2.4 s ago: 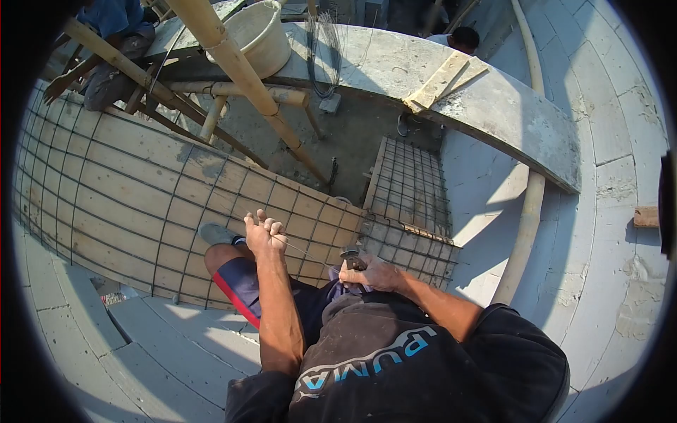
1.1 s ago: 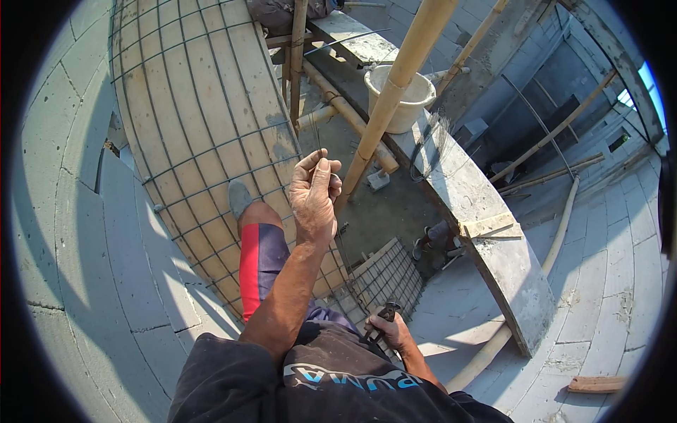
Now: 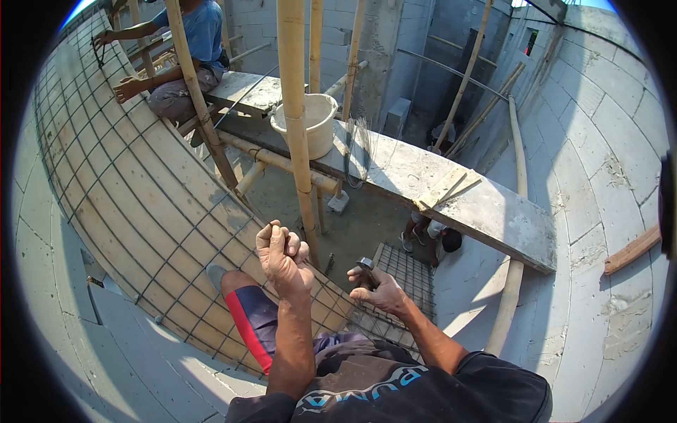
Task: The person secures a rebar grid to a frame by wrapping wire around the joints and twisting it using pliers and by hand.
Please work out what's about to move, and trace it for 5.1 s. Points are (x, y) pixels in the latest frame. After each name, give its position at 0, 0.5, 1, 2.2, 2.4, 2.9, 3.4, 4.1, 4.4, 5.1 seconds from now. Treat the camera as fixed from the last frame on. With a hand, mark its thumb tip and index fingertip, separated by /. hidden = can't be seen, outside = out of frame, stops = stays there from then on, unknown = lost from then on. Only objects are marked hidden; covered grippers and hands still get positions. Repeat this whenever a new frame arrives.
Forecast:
metal pincer pliers: (367, 276) (338, 297) (342, 314) (324, 381) (332, 384) (329, 387) (332, 387) (359, 385) (363, 385) (368, 386)
thin tie wire strands: (273, 226) (304, 277) (298, 298) (273, 379) (285, 380) (284, 381) (285, 381) (329, 380) (338, 379) (345, 382)
left hand: (270, 230)/(269, 225) (262, 241)/(267, 238) (254, 265)/(259, 263) (229, 369)/(234, 361) (240, 368)/(245, 360) (242, 367)/(247, 359) (241, 368)/(243, 357) (310, 372)/(314, 367) (327, 372)/(328, 367) (336, 375)/(335, 369)
right hand: (350, 295)/(352, 275) (332, 303)/(328, 301) (333, 320)/(331, 319) (316, 389)/(319, 387) (326, 392)/(328, 390) (328, 395)/(327, 391) (331, 392)/(326, 389) (351, 391)/(348, 387) (356, 390)/(356, 386) (372, 395)/(364, 386)

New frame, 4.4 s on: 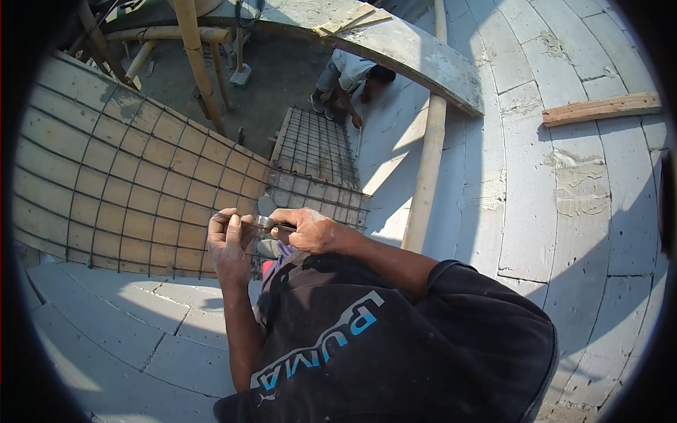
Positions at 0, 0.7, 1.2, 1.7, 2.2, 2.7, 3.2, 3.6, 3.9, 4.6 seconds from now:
metal pincer pliers: (280, 225) (289, 228) (291, 230) (286, 225) (286, 209) (284, 214) (277, 226) (286, 225) stops
thin tie wire strands: (249, 224) (260, 229) (261, 229) (257, 225) (259, 210) (255, 215) (253, 228) (260, 226) stops
left hand: (232, 217)/(234, 210) (246, 220)/(244, 214) (244, 221)/(249, 213) (239, 219)/(246, 214) (239, 202)/(246, 198) (233, 209)/(243, 201) (238, 223)/(247, 217) (245, 220)/(254, 214) stops
right hand: (274, 234)/(273, 230) (296, 239)/(284, 230) (291, 238)/(284, 230) (291, 233)/(285, 229) (295, 217)/(285, 213) (295, 223)/(283, 219) (288, 239)/(275, 232) (284, 236)/(281, 230) (284, 236)/(282, 232) (290, 234)/(284, 232)

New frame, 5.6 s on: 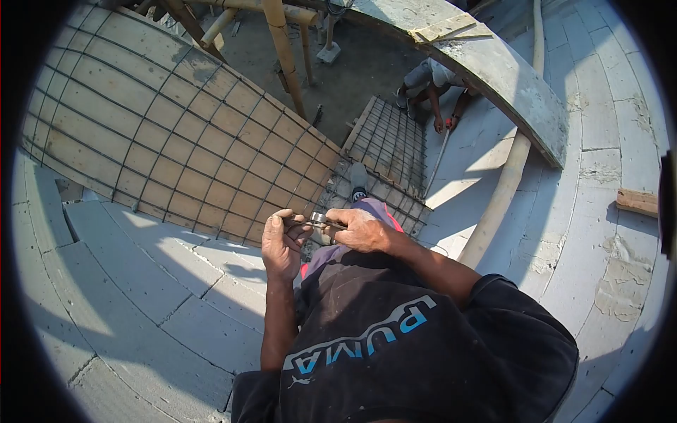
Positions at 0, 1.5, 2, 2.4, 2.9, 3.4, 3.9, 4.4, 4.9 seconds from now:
metal pincer pliers: (333, 224) (363, 167) (345, 204) (345, 211) (352, 179) (351, 170) (342, 145) (319, 148) (307, 144)
thin tie wire strands: (305, 223) (343, 179) (318, 219) (321, 223) (335, 196) (337, 182) (310, 154) (300, 146) (296, 146)
left hand: (271, 219)/(287, 212) (327, 183)/(333, 181) (299, 224)/(306, 219) (303, 229)/(309, 225) (321, 209)/(326, 204) (322, 192)/(326, 191) (296, 160)/(293, 164) (292, 149)/(291, 152) (285, 146)/(288, 148)
right hand: (328, 231)/(325, 227) (359, 175)/(357, 173) (339, 215)/(340, 212) (337, 218)/(336, 216) (350, 184)/(350, 183) (346, 174)/(347, 174) (331, 144)/(333, 145) (310, 148)/(311, 148) (302, 146)/(304, 145)

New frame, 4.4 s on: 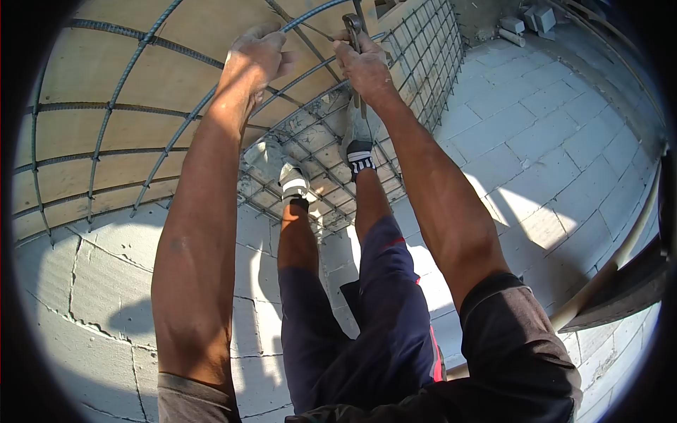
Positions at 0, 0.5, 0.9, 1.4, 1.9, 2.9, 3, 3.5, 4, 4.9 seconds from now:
metal pincer pliers: (359, 58) (334, 32) (323, 73) (305, 130) (309, 155) (377, 156) (366, 157) (345, 118) (328, 99) (328, 105)
thin tie wire strands: (309, 27) (298, 24) (306, 87) (288, 110) (283, 136) (179, 98) (130, 81) (255, 174) (316, 163) (353, 165)
left hand: (280, 35)/(275, 32) (263, 18)/(269, 21) (287, 53)/(284, 33) (288, 30)/(288, 33) (300, 31)/(294, 47) (285, 39)/(271, 41) (308, 36)/(289, 32) (300, 51)/(295, 59) (295, 72)/(318, 84) (338, 59)/(319, 79)
right hand: (337, 46)/(336, 43) (317, 32)/(322, 27) (311, 44)/(303, 45) (287, 105)/(284, 111) (359, 130)/(331, 114) (384, 134)/(375, 127) (360, 145)/(356, 137) (338, 129)/(335, 110) (328, 117)/(330, 74) (321, 100)/(306, 122)

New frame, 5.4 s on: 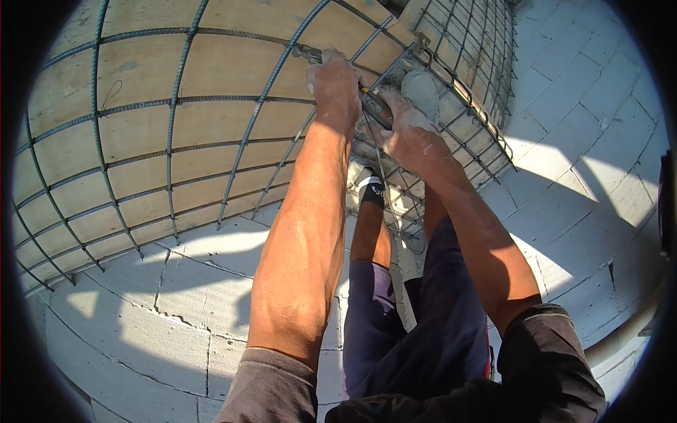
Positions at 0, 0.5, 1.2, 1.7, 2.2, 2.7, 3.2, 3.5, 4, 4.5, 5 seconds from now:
metal pincer pliers: (360, 93) (348, 104) (348, 101) (341, 99) (348, 103) (354, 94) (357, 96) (351, 101) (332, 108) (351, 101) (343, 108)
thin tie wire strands: (381, 164) (408, 155) (412, 153) (414, 154) (373, 120) hidden hidden hidden hidden hidden (374, 152)
left hand: (330, 49)/(344, 62) (342, 60)/(335, 80) (341, 58)/(346, 81) (330, 55)/(344, 63) (331, 53)/(342, 64) (335, 52)/(348, 65) (329, 54)/(339, 69) (334, 57)/(325, 72) (317, 45)/(328, 62) (317, 48)/(330, 60) (321, 51)/(332, 67)
right hand: (366, 129)/(385, 104) (350, 128)/(352, 148) (353, 114)/(353, 142) (344, 121)/(348, 148) (381, 182)/(384, 171) (354, 123)/(376, 86) (352, 117)/(366, 97) (342, 134)/(348, 121) (337, 123)/(334, 141) (347, 119)/(360, 106) (340, 130)/(343, 148)

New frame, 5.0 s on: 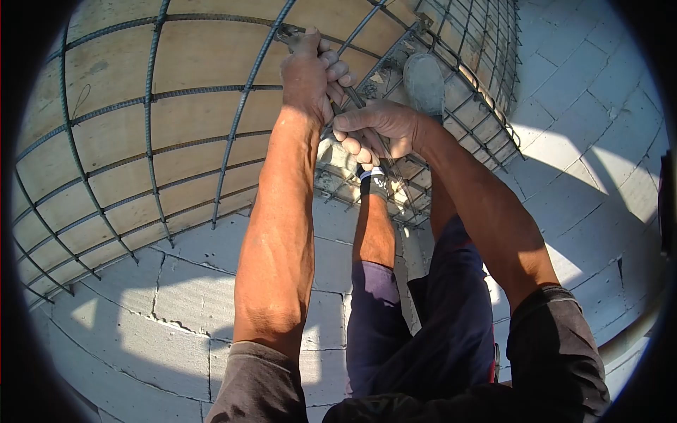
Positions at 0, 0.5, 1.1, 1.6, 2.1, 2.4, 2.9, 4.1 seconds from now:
metal pincer pliers: (338, 93) (335, 95) (390, 159) (432, 105) (409, 114) (416, 96) (418, 61) (387, 52)
thin tie wire strands: (376, 143) (362, 135) (367, 137) (331, 124) (374, 106) (386, 89) (361, 48) (344, 44)
left hand: (311, 30)/(325, 47) (318, 41)/(323, 66) (353, 116)/(354, 115) (335, 114)/(341, 116) (362, 86)/(375, 85) (379, 80)/(380, 80) (329, 49)/(332, 45) (324, 58)/(316, 61)
right hand: (336, 118)/(341, 138) (329, 132)/(332, 148) (373, 118)/(357, 134) (446, 76)/(423, 85) (391, 125)/(398, 108) (405, 106)/(408, 95) (406, 63)/(398, 44) (367, 55)/(374, 50)

